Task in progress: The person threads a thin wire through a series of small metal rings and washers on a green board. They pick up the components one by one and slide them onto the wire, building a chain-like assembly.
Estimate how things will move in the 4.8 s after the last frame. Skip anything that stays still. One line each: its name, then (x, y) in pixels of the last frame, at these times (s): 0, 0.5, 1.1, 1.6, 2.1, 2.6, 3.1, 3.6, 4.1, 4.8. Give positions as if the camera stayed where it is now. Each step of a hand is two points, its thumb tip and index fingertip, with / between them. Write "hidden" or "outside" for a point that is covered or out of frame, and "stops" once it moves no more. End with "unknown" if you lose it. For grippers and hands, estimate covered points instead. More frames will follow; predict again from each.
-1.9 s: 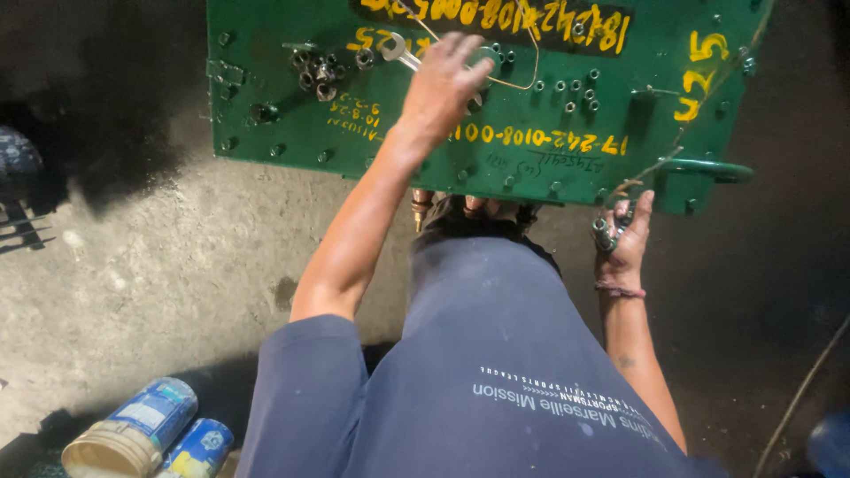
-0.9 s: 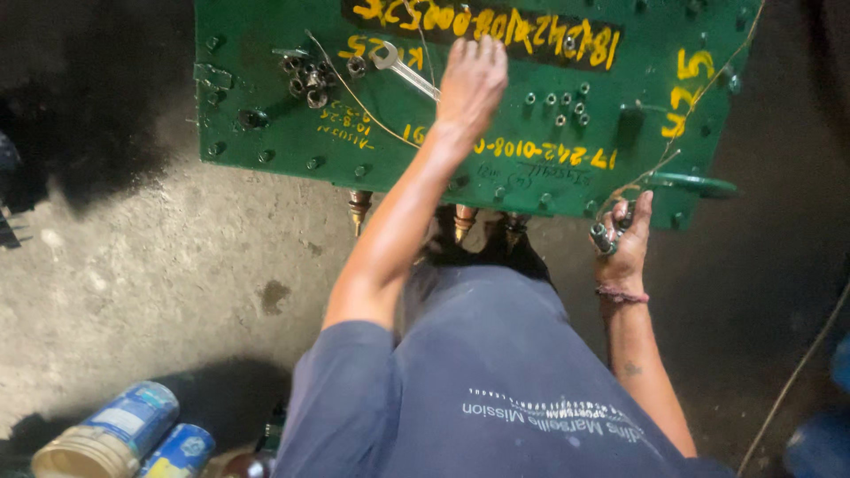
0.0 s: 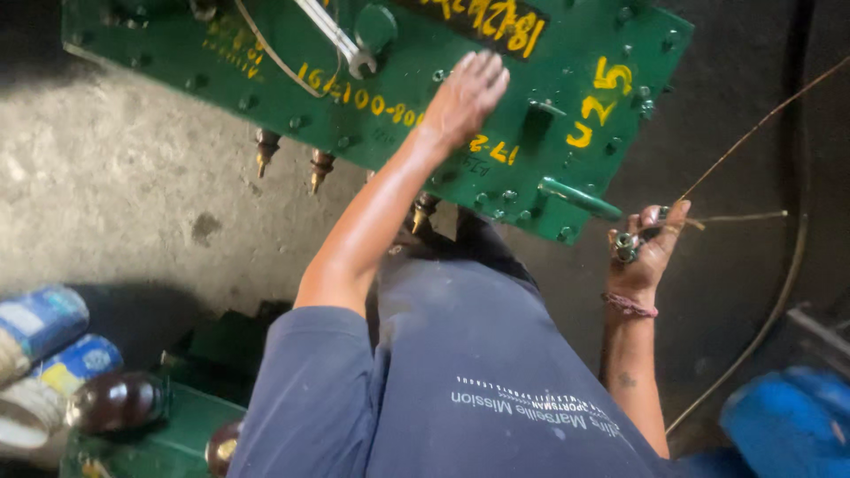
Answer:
thin wire strung with nuts: (653, 223) (608, 200) (615, 198) (611, 194) (543, 183) (545, 186) (539, 190) (543, 192) (538, 188) (512, 183)
small metal nuts: hidden hidden hidden hidden (397, 162) (347, 97) (355, 104) (354, 96) (368, 126) (366, 66)
left hand: (489, 93)/(514, 62) (436, 91)/(443, 76) (425, 95)/(429, 93) (446, 104)/(450, 102) (400, 160)/(393, 140) (334, 87)/(349, 71) (349, 94)/(358, 74) (345, 77)/(358, 64) (367, 94)/(379, 80) (331, 19)/outside
right hand: (690, 207)/(655, 225) (639, 168)/(610, 190) (646, 170)/(617, 190) (643, 167)/(614, 188) (553, 135)/(543, 171) (549, 182)/(547, 210) (548, 180)/(549, 205) (549, 181)/(554, 207) (548, 174)/(551, 200) (519, 165)/(521, 197)

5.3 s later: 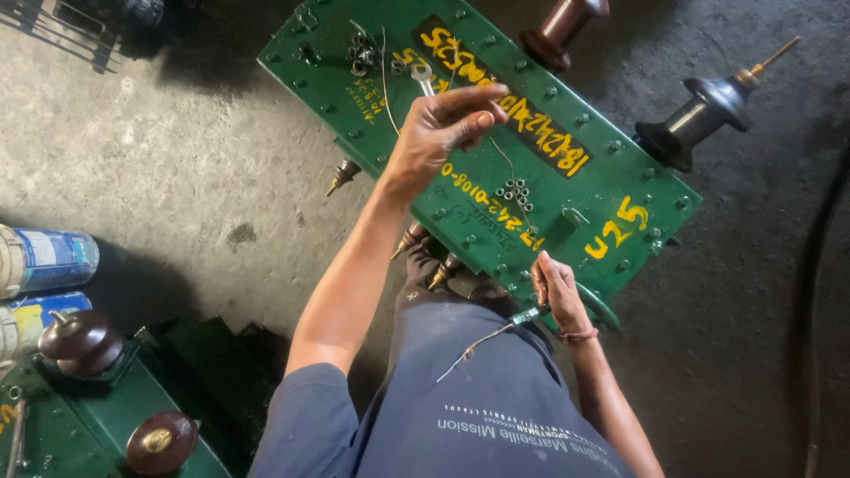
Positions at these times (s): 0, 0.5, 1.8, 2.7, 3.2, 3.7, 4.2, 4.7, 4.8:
thin wire strung with nuts: (539, 255) (551, 252) (611, 294) (609, 299) (591, 300) (548, 283) (547, 279) (561, 273) (568, 272)
small metal nuts: hidden hidden hidden hidden (508, 190) (463, 147) (515, 200) (558, 244) (567, 233)
left hand: (486, 121)/(499, 91) (523, 100)/(533, 74) (482, 194)/(498, 174) (519, 179)/(517, 179) (508, 193)/(511, 179) (455, 150)/(462, 137) (485, 177)/(491, 164) (557, 177)/(575, 175) (566, 209)/(586, 193)
right hand: (546, 254)/(538, 283) (556, 231)/(548, 255) (635, 282)/(606, 304) (630, 290)/(602, 314) (606, 288)/(587, 315) (563, 287)/(558, 314) (562, 282)/(559, 311) (574, 259)/(557, 288) (583, 259)/(563, 285)

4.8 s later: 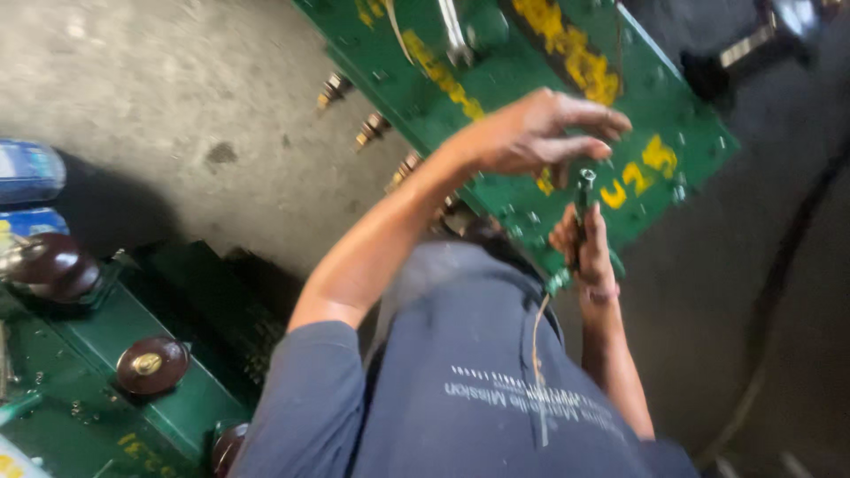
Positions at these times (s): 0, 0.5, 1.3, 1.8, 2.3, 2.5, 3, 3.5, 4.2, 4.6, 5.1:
thin wire strung with nuts: (582, 219) (623, 241) (615, 240) (614, 247) (613, 251) (612, 250) (588, 247) (567, 235) (567, 239) (545, 204) (557, 149)
small metal nuts: (542, 136) (542, 136) (542, 136) (542, 136) hidden hidden hidden (502, 58) (520, 99) (532, 93) hidden
left hand: (606, 152)/(631, 133) (546, 120)/(547, 119) (523, 122)/(526, 126) (535, 134)/(543, 135) (549, 145)/(546, 149) (550, 152)/(546, 157) (558, 115)/(565, 102) (492, 62)/(503, 44) (522, 101)/(532, 71) (528, 47)/(548, 55) outside
right hand: (600, 206)/(573, 232) (650, 235)/(613, 259) (641, 236)/(604, 260) (641, 243)/(604, 266) (641, 245)/(603, 266) (638, 246)/(601, 268) (606, 244)/(581, 270) (578, 234)/(566, 264) (572, 229)/(565, 262) (556, 189)/(538, 220) (578, 141)/(530, 159)

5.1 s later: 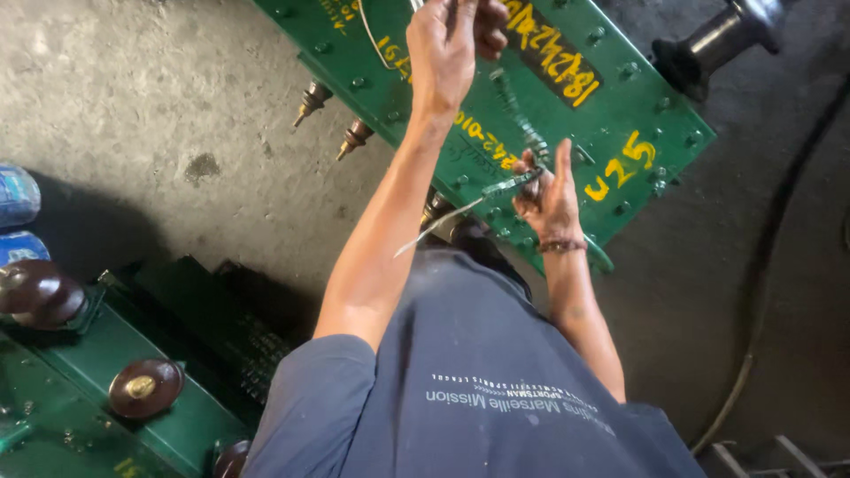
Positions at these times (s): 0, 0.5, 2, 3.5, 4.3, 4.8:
thin wire strung with nuts: (538, 149) (529, 106) (522, 103) (519, 101) (512, 98) (500, 83)
large steel nut: hidden outside outside hidden (375, 95) (401, 98)
left hand: outside/(493, 2) (444, 39)/(454, 28) (350, 21)/(346, 16) outside (381, 117)/(391, 89) (392, 110)/(397, 104)
right hand: (558, 140)/(513, 159) (476, 151)/(464, 153) (416, 153)/(429, 150) (415, 153)/(428, 151) (403, 121)/(410, 122) (403, 135)/(434, 103)

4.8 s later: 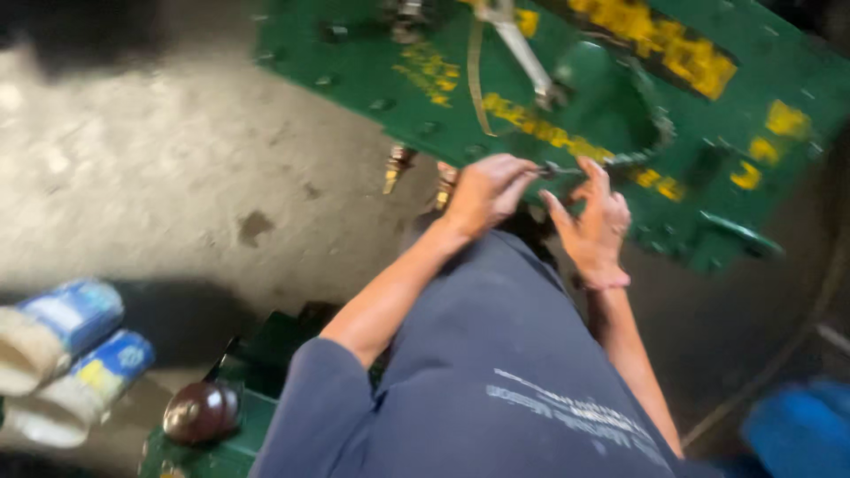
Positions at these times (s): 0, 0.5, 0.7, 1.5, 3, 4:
thin wire strung with nuts: (661, 126) (665, 128) (673, 131) (676, 129) (678, 141) (664, 134)
large steel nut: (549, 170) (561, 180) (566, 184) hidden hidden hidden
large steel nut: hidden hidden hidden (509, 164) (582, 173) hidden
left hand: (531, 179)/(533, 170) (416, 46)/(404, 20) (418, 41)/(407, 19) (504, 185)/(511, 152) (525, 194)/(524, 191) (467, 115)/(463, 86)
right hand: (542, 196)/(575, 158) (542, 189)/(547, 185) (544, 200)/(551, 197) (537, 174)/(549, 176) (568, 193)/(589, 174) (544, 181)/(549, 178)

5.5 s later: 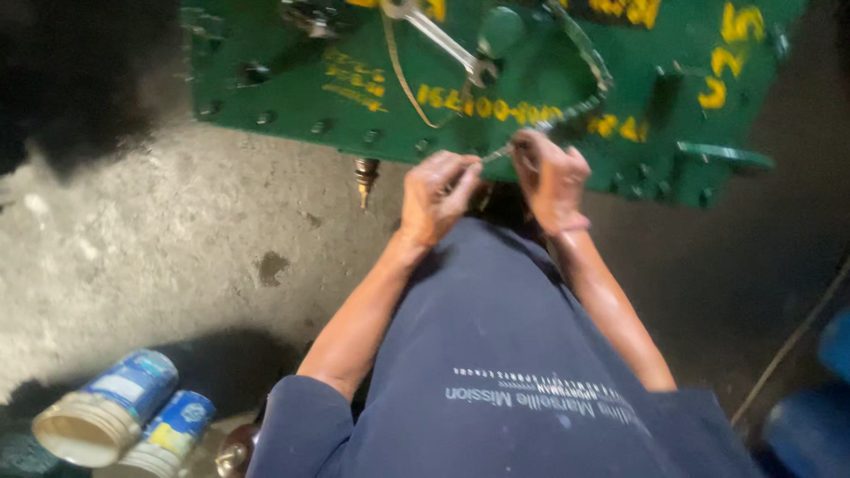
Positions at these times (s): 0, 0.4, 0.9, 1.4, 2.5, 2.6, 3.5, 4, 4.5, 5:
steel nuts and washers: hidden hidden (313, 58) hidden (457, 159) (459, 160) (463, 155) (455, 158) (450, 149) (479, 155)
left hand: (477, 169)/(476, 162) (398, 95)/(395, 85) (328, 66)/(327, 53) (327, 69)/(322, 58) (450, 175)/(453, 163) (449, 176)/(452, 165) (449, 177)/(455, 166) (460, 175)/(452, 150) (449, 168)/(441, 136) (482, 170)/(472, 140)
right hand: (511, 150)/(515, 137) (485, 166)/(487, 162) (483, 171)/(483, 163) (484, 168)/(480, 161) (483, 161)/(485, 159) (484, 161)/(484, 161) (485, 163)/(487, 160) (486, 162)/(487, 159) (487, 161)/(489, 160) (487, 165)/(488, 152)

